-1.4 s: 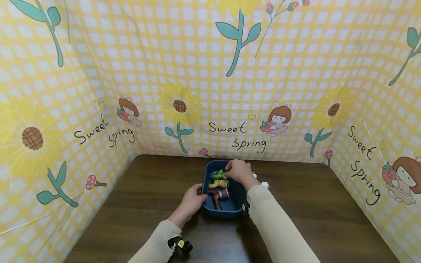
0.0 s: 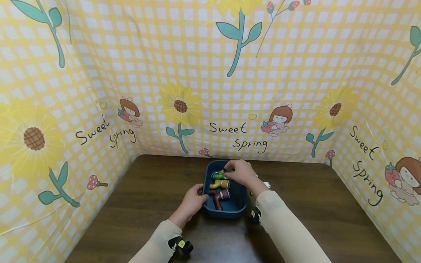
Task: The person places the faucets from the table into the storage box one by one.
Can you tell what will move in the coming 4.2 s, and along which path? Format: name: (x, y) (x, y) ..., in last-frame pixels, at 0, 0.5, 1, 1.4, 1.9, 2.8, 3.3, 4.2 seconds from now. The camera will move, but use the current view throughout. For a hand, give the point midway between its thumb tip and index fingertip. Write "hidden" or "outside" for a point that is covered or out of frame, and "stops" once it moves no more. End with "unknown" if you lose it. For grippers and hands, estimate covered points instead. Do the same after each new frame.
right hand: (218, 170) (219, 172) (221, 172) (223, 172) (223, 173) (231, 178) (234, 179) (241, 178)

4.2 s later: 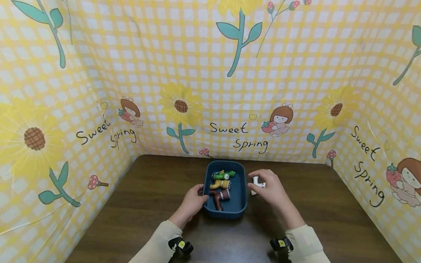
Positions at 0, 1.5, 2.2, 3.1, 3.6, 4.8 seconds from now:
right hand: (241, 179) (256, 175) (258, 178) (258, 182) (258, 183) (257, 185)

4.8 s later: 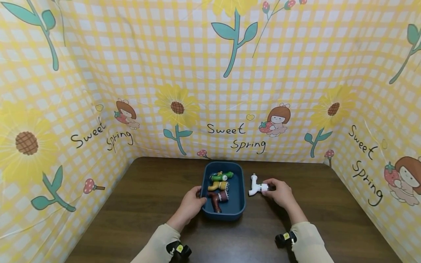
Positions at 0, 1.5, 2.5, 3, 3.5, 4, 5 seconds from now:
white faucet: (257, 187) (258, 179) (256, 174) (255, 174) (254, 173) (252, 173) (247, 175)
right hand: (256, 186) (257, 180) (256, 176) (255, 175) (254, 174) (252, 174) (247, 175)

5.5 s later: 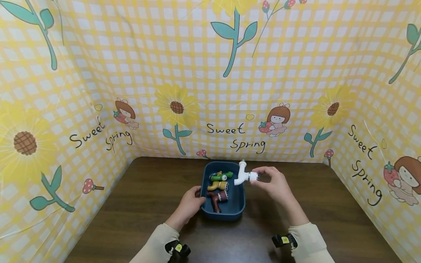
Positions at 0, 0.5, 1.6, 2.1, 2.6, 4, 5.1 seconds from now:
white faucet: (244, 175) (241, 176) (234, 176) (231, 176) (226, 178) (220, 188) (216, 191)
right hand: (244, 176) (242, 176) (234, 176) (231, 175) (227, 177) (220, 184) (215, 188)

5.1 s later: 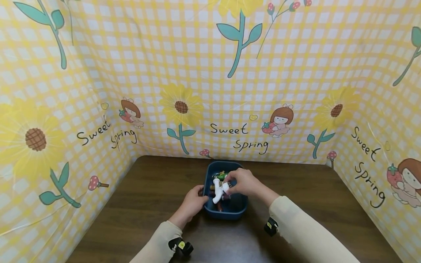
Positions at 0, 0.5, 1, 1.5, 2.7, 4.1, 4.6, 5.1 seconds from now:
white faucet: (219, 190) (217, 193) (215, 194) (214, 195) stops

